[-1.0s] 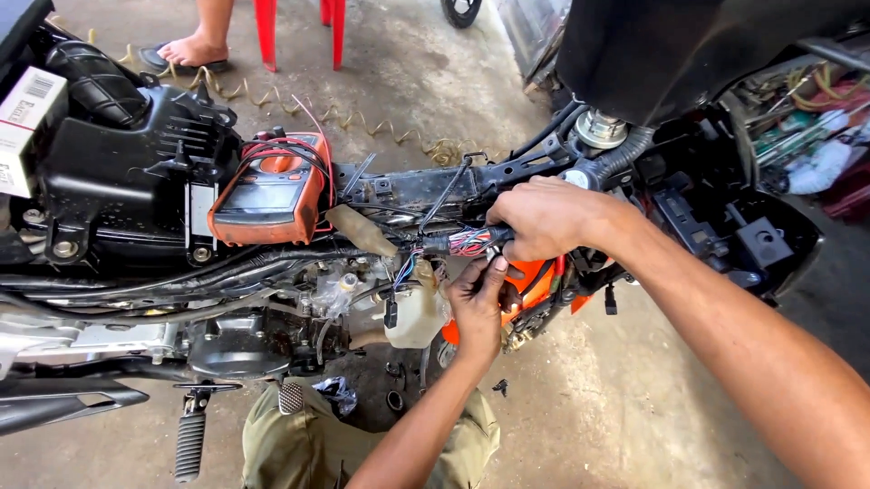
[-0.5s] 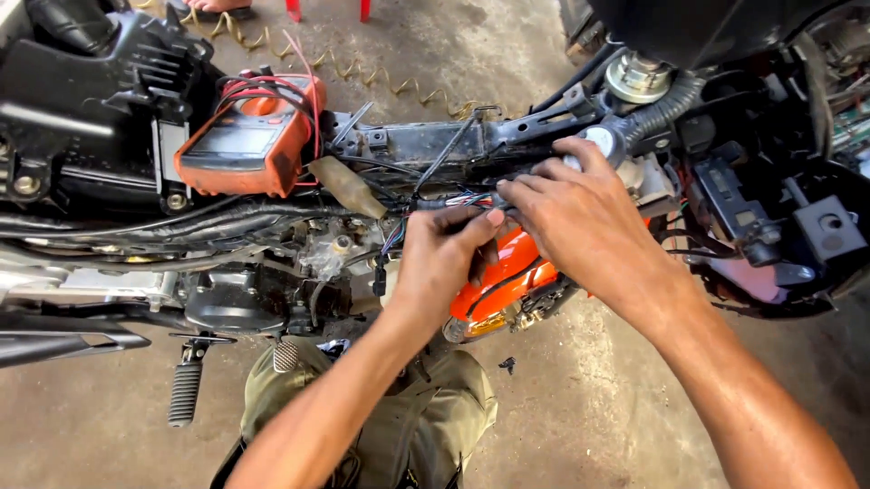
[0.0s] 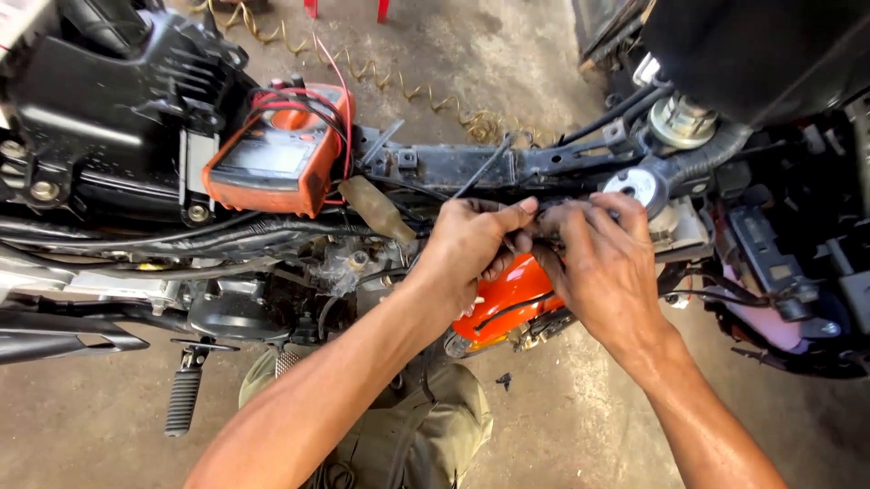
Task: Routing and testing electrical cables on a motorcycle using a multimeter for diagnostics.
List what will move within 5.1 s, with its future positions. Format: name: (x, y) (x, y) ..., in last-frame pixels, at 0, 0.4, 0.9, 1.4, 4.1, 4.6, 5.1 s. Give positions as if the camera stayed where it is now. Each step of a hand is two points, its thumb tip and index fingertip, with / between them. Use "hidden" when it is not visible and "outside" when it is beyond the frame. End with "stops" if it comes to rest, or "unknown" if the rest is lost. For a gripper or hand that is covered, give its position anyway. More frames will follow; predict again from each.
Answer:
multicolored wiring harness: (514, 225) (496, 236) (497, 243) (508, 244) hidden hidden (469, 241)
black electrical tape roll: hidden hidden hidden hidden outside (234, 478) (365, 451)
left hand: (537, 201)/(533, 232) (471, 205)/(477, 224) (455, 311)/(463, 308) (480, 267)/(488, 219) outside outside (380, 475)/(376, 441)
right hand: (532, 237)/(553, 230) (531, 246)/(519, 227) (537, 255)/(512, 219) (517, 258)/(510, 236) unknown

